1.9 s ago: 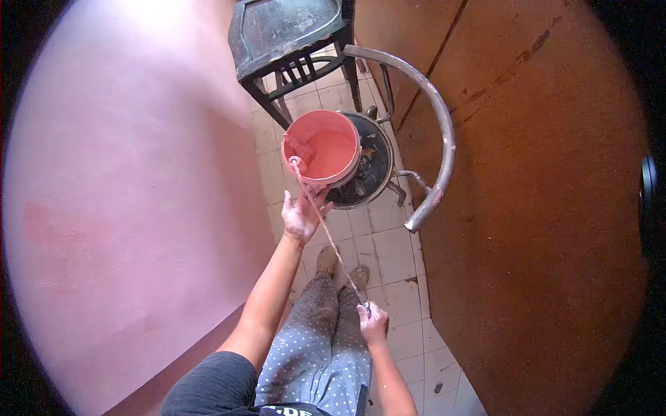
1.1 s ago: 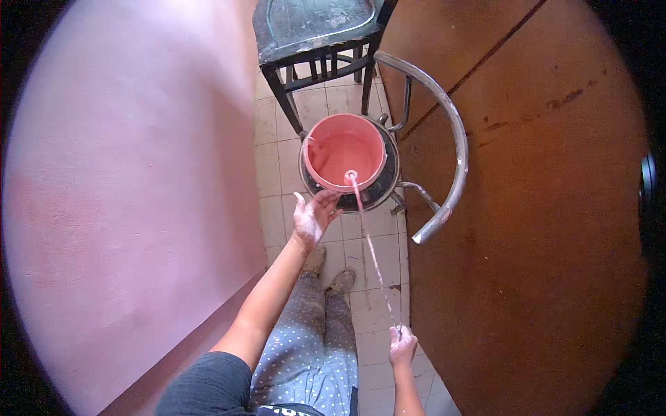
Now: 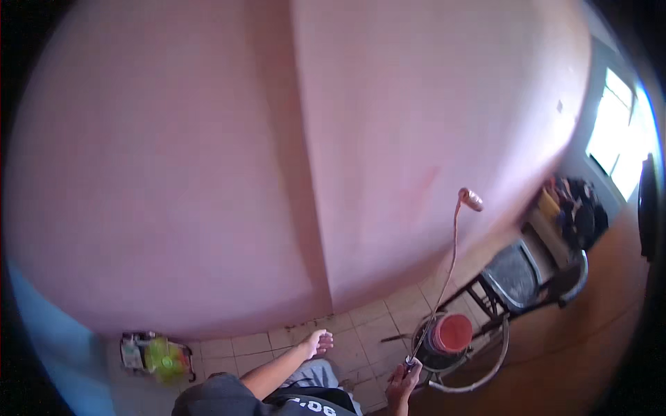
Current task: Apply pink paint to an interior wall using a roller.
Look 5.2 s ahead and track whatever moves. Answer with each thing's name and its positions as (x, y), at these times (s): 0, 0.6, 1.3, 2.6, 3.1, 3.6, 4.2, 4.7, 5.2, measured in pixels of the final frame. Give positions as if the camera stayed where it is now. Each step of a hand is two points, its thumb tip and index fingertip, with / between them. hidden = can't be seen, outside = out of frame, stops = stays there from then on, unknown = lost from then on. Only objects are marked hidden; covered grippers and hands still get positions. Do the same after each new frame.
long-handled paint roller: (453, 265) (196, 205) (212, 281) (198, 184) (142, 96) (256, 267) (274, 231) (237, 72) (282, 193)
left hand: (322, 326)/(329, 331) (215, 341)/(224, 340) (191, 357)/(198, 359) (175, 358)/(180, 357) (180, 355)/(185, 356) (193, 371)/(198, 369) (198, 367)/(202, 367) (207, 333)/(212, 332) (222, 357)/(227, 355)
right hand: (401, 365)/(402, 363) (244, 338)/(246, 322) (239, 370)/(234, 352) (233, 310)/(226, 288) (190, 259)/(181, 225) (279, 357)/(278, 340) (290, 329)/(289, 312) (279, 243)/(278, 215) (313, 311)/(312, 289)

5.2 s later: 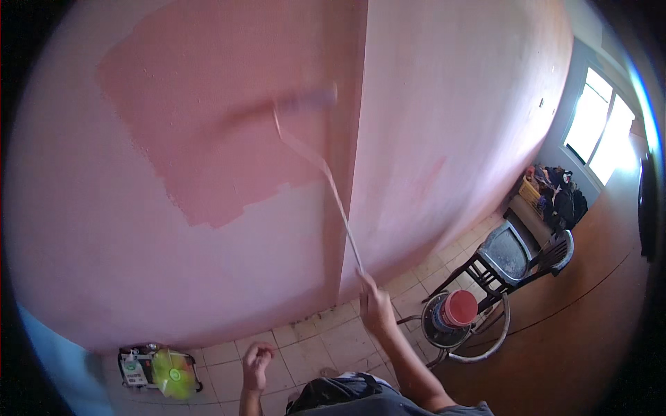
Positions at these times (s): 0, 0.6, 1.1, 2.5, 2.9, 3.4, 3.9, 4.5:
long-handled paint roller: (330, 179) (342, 241) (350, 192) (337, 223) (315, 82) (326, 143) (324, 237) (291, 173)
left hand: (269, 353)/(273, 350) (271, 364)/(273, 361) (268, 359)/(271, 354) (360, 220)/(345, 211) (359, 109)/(322, 88) (365, 156)/(335, 136) (346, 234)/(327, 223) (319, 185)/(296, 173)
right hand: (364, 288)/(364, 267) (367, 324)/(367, 308) (370, 286)/(371, 269) (379, 297)/(376, 312) (361, 226)/(355, 245) (365, 262)/(360, 277) (364, 311)/(360, 323) (332, 276)/(322, 281)

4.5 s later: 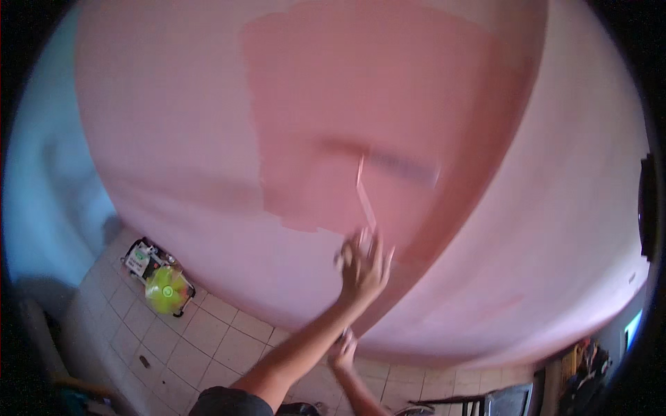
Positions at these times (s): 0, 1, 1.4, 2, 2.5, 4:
long-handled paint roller: (374, 226) (302, 229) (295, 149) (277, 96) (271, 209) (279, 304)
left hand: (389, 254)/(376, 230) (312, 249)/(295, 226) (302, 178)/(280, 151) (283, 142)/(262, 111) (273, 226)/(257, 206) (280, 308)/(276, 298)
right hand: (345, 332)/(335, 330) (283, 325)/(277, 322) (270, 280)/(266, 285) (250, 252)/(246, 262) (260, 311)/(257, 317) (258, 369)/(251, 375)

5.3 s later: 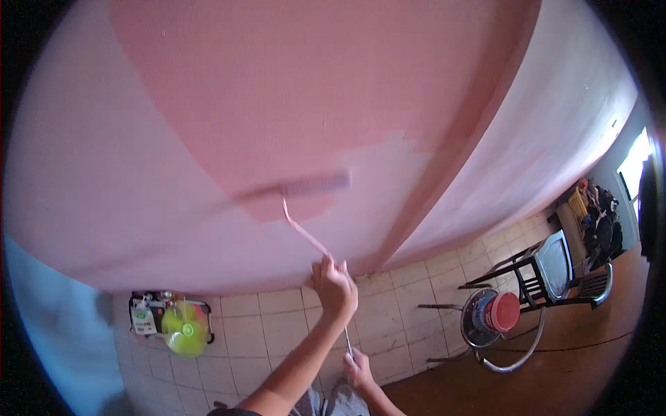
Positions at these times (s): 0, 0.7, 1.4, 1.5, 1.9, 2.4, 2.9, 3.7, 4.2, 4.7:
long-handled paint roller: (327, 255) (349, 234) (362, 265) (375, 252) (384, 257) (396, 233) (399, 249) (410, 251) (411, 228) (398, 254)
left hand: (339, 268)/(327, 256) (368, 247)/(354, 233) (379, 271)/(373, 265) (391, 257)/(384, 250) (396, 263)/(394, 260) (408, 247)/(403, 242) (414, 260)/(404, 250) (425, 251)/(421, 250) (439, 228)/(438, 229) (417, 251)/(413, 249)
right hand: (343, 354)/(346, 363) (372, 344)/(373, 354) (382, 354)/(381, 364) (391, 347)/(388, 356) (398, 350)/(395, 359) (409, 339)/(407, 351) (435, 351)/(433, 365) (439, 354)/(436, 367) (441, 342)/(441, 354) (423, 350)/(425, 363)

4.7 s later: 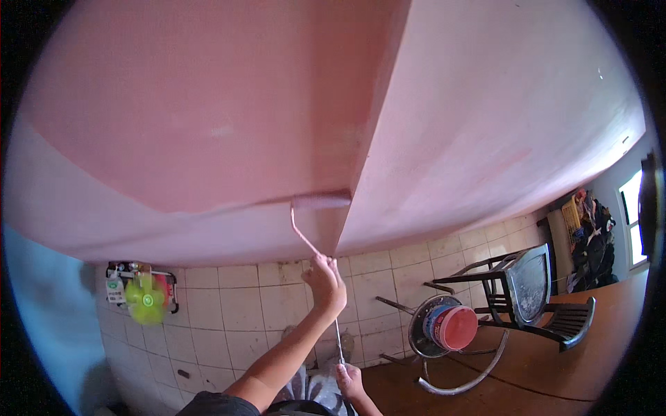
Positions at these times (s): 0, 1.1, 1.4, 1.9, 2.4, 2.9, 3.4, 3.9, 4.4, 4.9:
long-handled paint roller: (319, 256) (328, 252) (327, 251) (321, 244) (315, 255) (318, 236) (322, 200) (265, 233) (253, 201) (165, 272)
left hand: (335, 260)/(330, 256) (336, 258)/(333, 257) (341, 256)/(339, 255) (333, 250)/(328, 249) (331, 258)/(327, 257) (335, 245)/(328, 240) (345, 226)/(334, 217) (278, 244)/(271, 239) (259, 224)/(251, 218) (166, 268)/(162, 257)
right hand: (338, 365)/(341, 377) (350, 369)/(353, 383) (354, 366)/(359, 376) (346, 357)/(349, 368) (344, 362)/(347, 375) (346, 359)/(345, 373) (356, 352)/(357, 365) (315, 365)/(320, 374) (288, 344)/(292, 355) outside

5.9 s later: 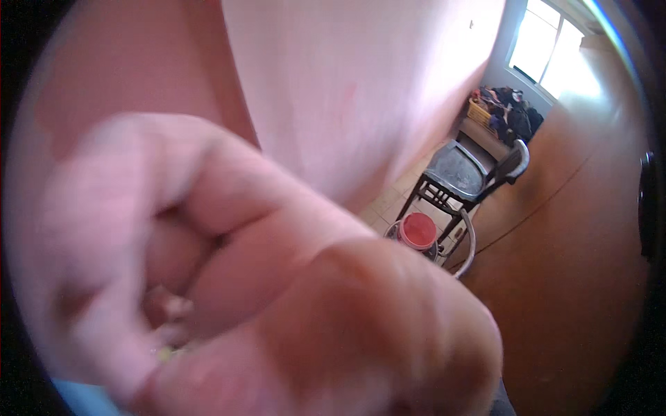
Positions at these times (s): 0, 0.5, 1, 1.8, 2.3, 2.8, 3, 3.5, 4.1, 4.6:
long-handled paint roller: (169, 244) (141, 238) (202, 279) (433, 221) (447, 244) (439, 233) (436, 231) (436, 230) (433, 229) (443, 226)
left hand: (167, 212)/(157, 145) (133, 195)/(127, 149) (202, 271)/(201, 271) (428, 252)/(455, 205) (478, 158)/(488, 152) (433, 82)/(440, 84) (399, 88)/(403, 95) (391, 130)/(392, 137) (384, 143)/(383, 146) (388, 147)/(386, 148)
right hand: (321, 369)/(288, 273) (72, 288)/(73, 236) (275, 304)/(279, 277) (455, 286)/(459, 295) (469, 280)/(472, 293) (454, 255)/(455, 267) (448, 250)/(448, 259) (447, 247)/(447, 254) (443, 246)/(443, 252) (456, 251)/(459, 260)

